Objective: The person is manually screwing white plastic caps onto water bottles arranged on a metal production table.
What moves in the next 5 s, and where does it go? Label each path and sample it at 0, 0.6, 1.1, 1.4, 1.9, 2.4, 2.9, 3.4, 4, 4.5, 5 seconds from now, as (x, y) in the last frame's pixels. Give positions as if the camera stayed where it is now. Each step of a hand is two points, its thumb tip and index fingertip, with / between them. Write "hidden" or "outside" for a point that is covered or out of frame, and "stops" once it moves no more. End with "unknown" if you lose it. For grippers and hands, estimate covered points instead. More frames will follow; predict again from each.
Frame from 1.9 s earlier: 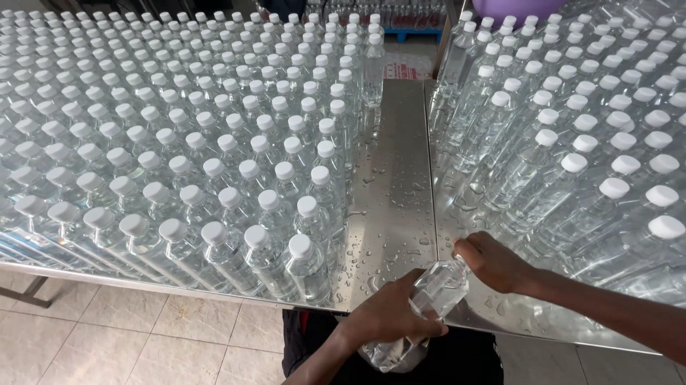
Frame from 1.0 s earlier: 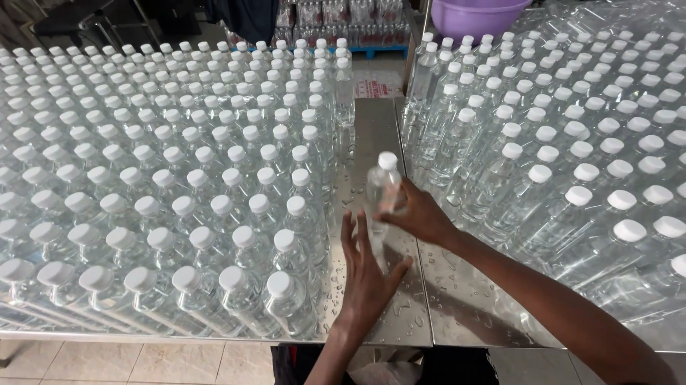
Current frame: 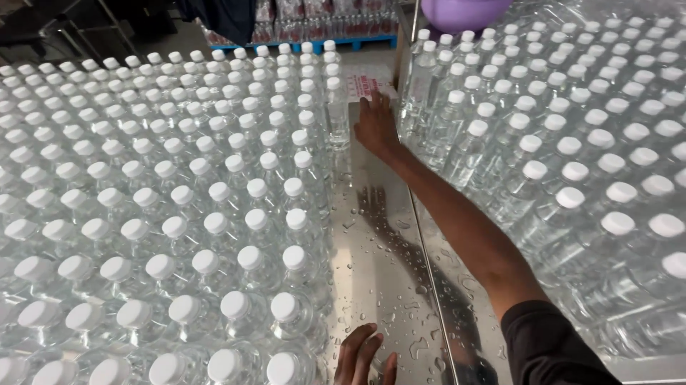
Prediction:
clear water bottle with white cap: (444, 130) (437, 145) (421, 347) (408, 351) (403, 359) outside (425, 380) outside outside outside outside
left hand: (394, 352)/(383, 339) (394, 362)/(386, 343) outside/(400, 298) (421, 346)/(422, 325) (422, 375)/(412, 332) outside outside/(435, 356) outside outside outside outside
right hand: (356, 123)/(365, 102) (422, 123)/(439, 113) (421, 302)/(408, 283) (406, 271)/(397, 256) (422, 286)/(392, 261) (456, 341)/(440, 327) (442, 308)/(446, 310) (472, 361)/(443, 350) (477, 373)/(443, 347) (482, 371)/(469, 338) outside/(514, 361)

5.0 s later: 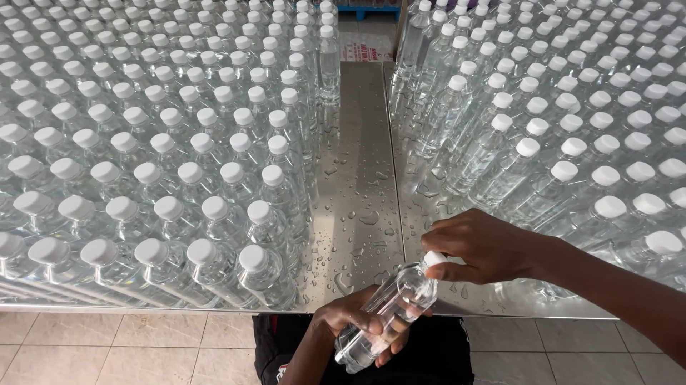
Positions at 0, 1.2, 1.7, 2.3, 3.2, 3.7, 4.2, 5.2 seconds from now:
clear water bottle with white cap: (389, 313) (398, 239) (363, 162) (334, 85) stops
clear water bottle with white cap: (443, 119) (443, 119) (443, 119) (443, 119) (453, 135) (421, 170) (391, 272) (361, 265)
left hand: (379, 333)/(425, 317) (385, 270)/(382, 219) (384, 241)/(339, 197) (364, 259)/(352, 240) (361, 267)/(356, 250) (386, 279)/(373, 244) (399, 270)/(396, 246) (371, 255)/(371, 240)
right hand: (431, 277)/(451, 261) (420, 205)/(424, 214) (349, 129)/(360, 122) (324, 84)/(335, 47) (444, 82)/(466, 80) (416, 131)/(425, 122) (368, 206)/(364, 201) (394, 216)/(390, 217)

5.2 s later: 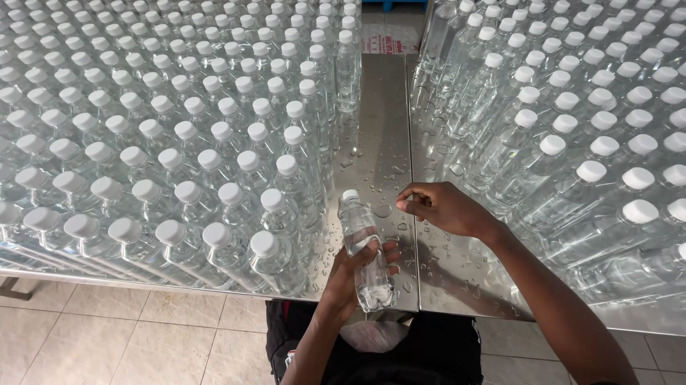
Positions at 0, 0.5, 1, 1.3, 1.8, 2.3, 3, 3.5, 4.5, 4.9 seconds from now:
clear water bottle with white cap: (364, 252) (379, 265) (406, 271) (406, 282) (408, 287) (416, 351) (418, 287) (396, 221) (348, 88) (348, 91)
left hand: (374, 243)/(377, 229) (404, 291)/(388, 244) (408, 296)/(396, 246) (413, 317)/(404, 257) (421, 321)/(413, 263) (393, 380)/(457, 362) (407, 313)/(406, 268) (397, 248)/(380, 200) (362, 257)/(353, 246) (358, 259)/(351, 249)
right hand: (400, 206)/(397, 207) (405, 226)/(383, 197) (429, 230)/(474, 255) (446, 271)/(445, 253) (447, 265)/(442, 241) (468, 339)/(468, 307) (445, 236)/(465, 263) (415, 184)/(414, 181) (337, 58)/(347, 51) (431, 48)/(440, 47)

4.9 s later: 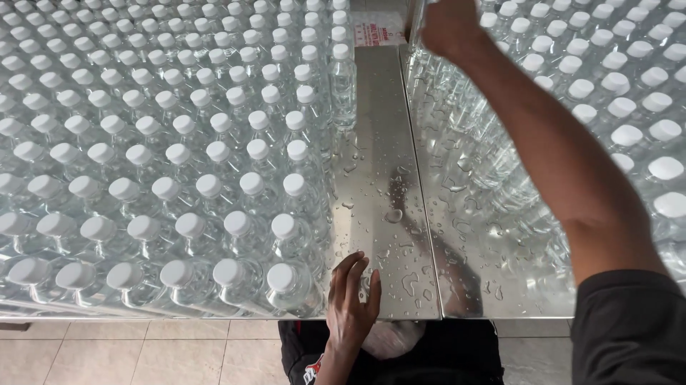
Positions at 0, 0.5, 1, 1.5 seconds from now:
clear water bottle with white cap: (477, 97) (474, 104) (433, 235) (400, 280)
left hand: (374, 272)/(367, 262) (377, 279)/(371, 261) (445, 278)/(386, 207) (409, 266)/(409, 252)
right hand: (427, 37)/(436, 35) (464, 67)/(478, 72) (431, 183)/(425, 159) (414, 193)/(411, 184)

